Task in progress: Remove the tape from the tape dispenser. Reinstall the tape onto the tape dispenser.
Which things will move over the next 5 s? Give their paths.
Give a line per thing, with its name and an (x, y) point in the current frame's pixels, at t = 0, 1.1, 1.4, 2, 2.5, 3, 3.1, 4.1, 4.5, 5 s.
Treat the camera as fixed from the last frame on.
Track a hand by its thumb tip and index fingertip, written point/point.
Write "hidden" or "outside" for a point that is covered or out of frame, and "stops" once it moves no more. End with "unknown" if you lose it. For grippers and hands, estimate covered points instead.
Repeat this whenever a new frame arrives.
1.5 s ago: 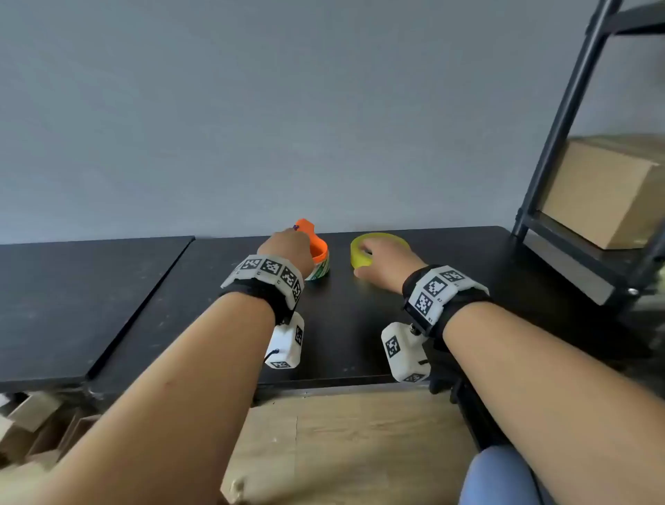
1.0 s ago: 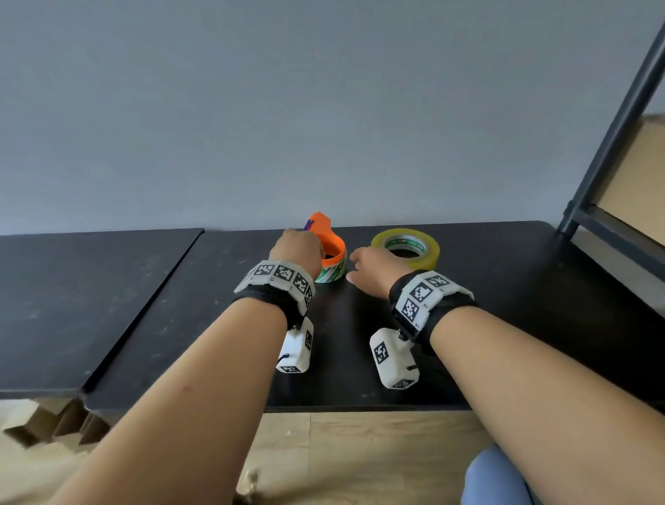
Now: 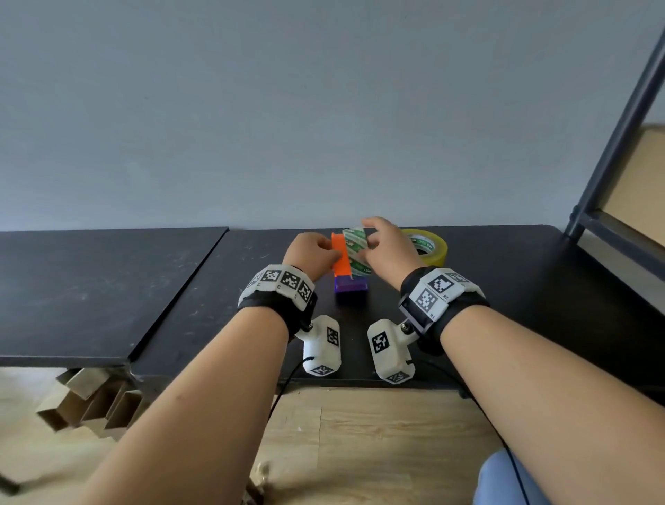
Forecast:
orange and blue tape dispenser: (343, 261) (318, 251) (314, 245) (300, 253) stops
thin green and white tape roll: (356, 251) (353, 255) (356, 255) (469, 249) (511, 273) stops
yellow tape roll: (426, 248) (426, 248) (426, 248) (426, 248) (426, 248) (415, 247) (412, 248) (392, 243) (393, 226) (393, 221)
left hand: (335, 258)/(339, 258) (299, 261)/(307, 257) (309, 265)/(316, 257) (393, 263)/(399, 251) (392, 257)/(397, 247) (376, 258)/(378, 248) (374, 261)/(376, 251) (380, 224)/(385, 238) (387, 218)/(389, 221) (388, 219)/(388, 218)
right hand: (360, 251)/(363, 221) (366, 258)/(362, 234) (376, 259)/(364, 245) (479, 257)/(482, 246) (477, 254)/(470, 242) (420, 260)/(409, 252) (416, 261)/(409, 253) (402, 245)/(394, 239) (398, 216)/(397, 230) (398, 214)/(398, 215)

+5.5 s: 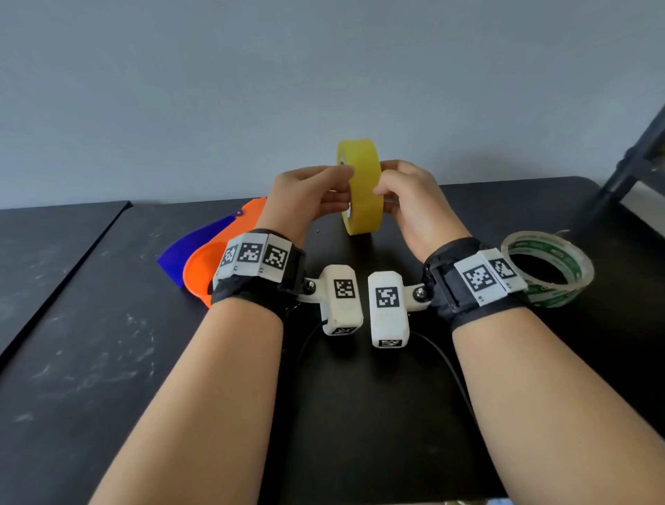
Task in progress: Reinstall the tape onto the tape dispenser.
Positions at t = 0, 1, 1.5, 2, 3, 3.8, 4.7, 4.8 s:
left hand: (349, 172)/(351, 178) (350, 177)/(350, 174) (349, 186)/(355, 177) (358, 196)/(350, 172) (354, 204)/(343, 170) (355, 202)/(349, 180) (354, 201)/(353, 187) (351, 195)/(351, 185)
right hand: (372, 191)/(360, 182) (369, 193)/(352, 190) (363, 190)/(359, 200) (362, 183)/(368, 194) (360, 190)/(362, 198) (358, 188)/(357, 197) (365, 187)/(362, 196) (364, 192)/(364, 195)

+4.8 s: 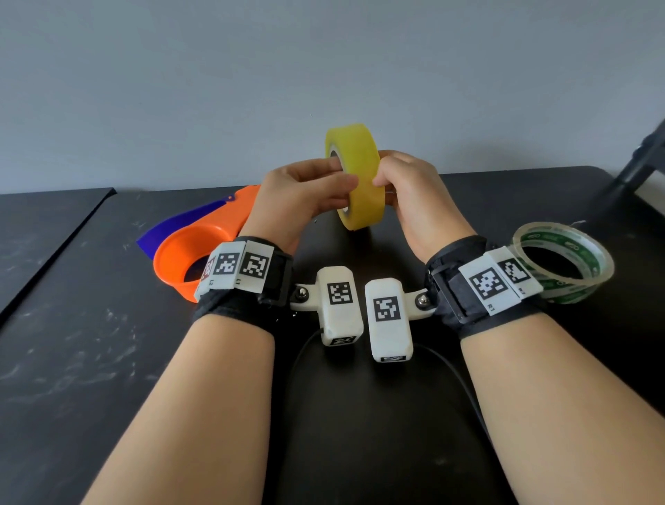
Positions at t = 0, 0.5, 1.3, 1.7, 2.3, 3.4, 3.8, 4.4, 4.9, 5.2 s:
left hand: (352, 181)/(352, 170) (345, 169)/(347, 164) (352, 183)/(351, 180) (361, 188)/(358, 181) (354, 178)/(350, 173) (359, 177)/(348, 164) (353, 174)/(339, 165) (340, 158)/(338, 163) (353, 156)/(346, 131) (341, 148)/(345, 138)
right hand: (367, 177)/(366, 182) (364, 175)/(361, 187) (370, 190)/(367, 192) (373, 171)/(370, 171) (368, 176)/(369, 175) (372, 171)/(369, 183) (366, 187)/(368, 196) (373, 191)/(359, 185) (370, 174)/(352, 162) (366, 174)/(346, 158)

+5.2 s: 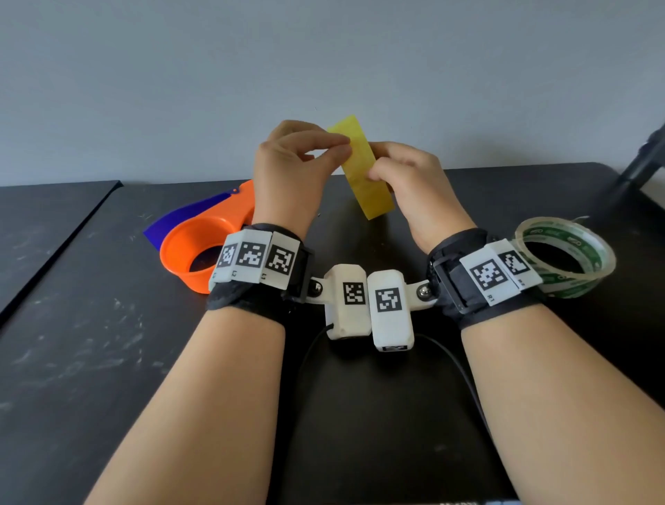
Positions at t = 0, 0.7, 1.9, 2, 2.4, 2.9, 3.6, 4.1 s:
orange and blue tape dispenser: (201, 233) (201, 233) (201, 233) (201, 233) (174, 238) (228, 218) (304, 204) (289, 256)
yellow tape roll: (362, 168) (371, 190) (391, 294) (390, 296) (379, 289) (350, 285) (408, 268) (404, 274)
left hand: (345, 142)/(349, 132) (343, 143)/(346, 148) (338, 182)/(347, 183) (340, 184)/(350, 185) (257, 225)/(264, 215) (221, 248)/(253, 213) (247, 224)/(246, 215) (227, 255)/(241, 232)
right hand: (369, 168)/(349, 152) (360, 175)/(352, 183) (383, 217)/(371, 209) (382, 218)/(373, 210) (381, 197)/(373, 206) (343, 200)/(340, 206) (424, 176)/(410, 177) (413, 183)/(398, 188)

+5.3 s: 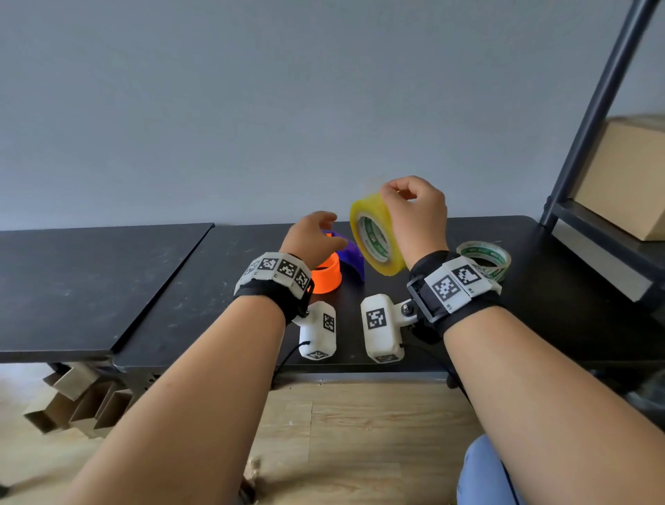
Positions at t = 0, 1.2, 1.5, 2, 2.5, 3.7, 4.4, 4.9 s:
orange and blue tape dispenser: (332, 264) (317, 261) (317, 261) (322, 251) (328, 249) (350, 236) (353, 228) (357, 227)
yellow tape roll: (377, 234) (317, 248) (319, 259) (321, 272) (326, 272) (337, 248) (345, 240) (353, 242)
left hand: (342, 242)/(337, 216) (299, 238)/(286, 256) (304, 250)/(287, 260) (309, 249)/(291, 273) (310, 261)/(300, 276) (344, 253)/(332, 234) (350, 253)/(339, 226) (356, 245)/(341, 231)
right hand: (390, 186)/(382, 188) (328, 237)/(334, 249) (334, 248)/(342, 253) (339, 252)/(349, 238) (335, 258)/(355, 248) (369, 216)/(374, 211) (362, 215)/(359, 226) (378, 222)/(376, 228)

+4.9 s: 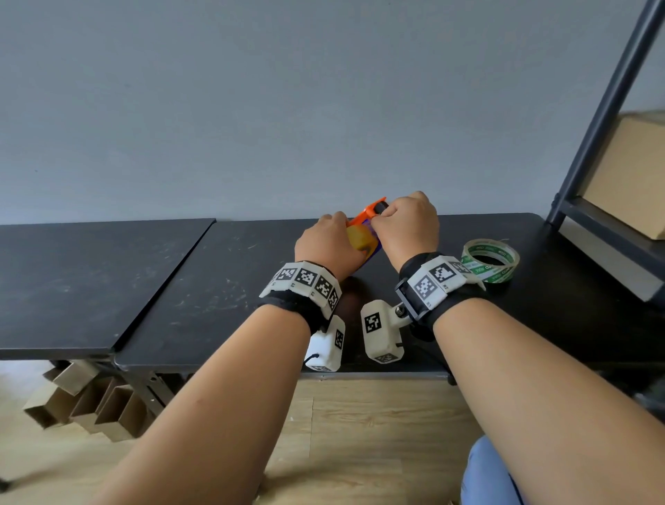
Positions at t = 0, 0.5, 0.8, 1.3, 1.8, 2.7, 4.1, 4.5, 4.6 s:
orange and blue tape dispenser: (365, 224) (373, 228) (372, 228) (365, 230) (365, 228) (364, 231) (373, 244) stops
yellow tape roll: (359, 239) (363, 240) (358, 240) (351, 241) (349, 246) (348, 247) (353, 252) stops
left hand: (363, 243)/(347, 228) (368, 243)/(352, 225) (364, 246)/(348, 227) (356, 251)/(340, 224) (353, 247)/(338, 224) (358, 250)/(344, 219) (361, 256)/(365, 225) (362, 252)/(373, 216) (353, 239)/(367, 205)
right hand: (385, 218)/(383, 225) (395, 223)/(400, 235) (387, 211)/(394, 227) (376, 204)/(385, 214) (386, 198)/(393, 213) (394, 195)/(396, 208) (385, 239)/(381, 242) (392, 250)/(383, 241) (393, 262)/(388, 246)

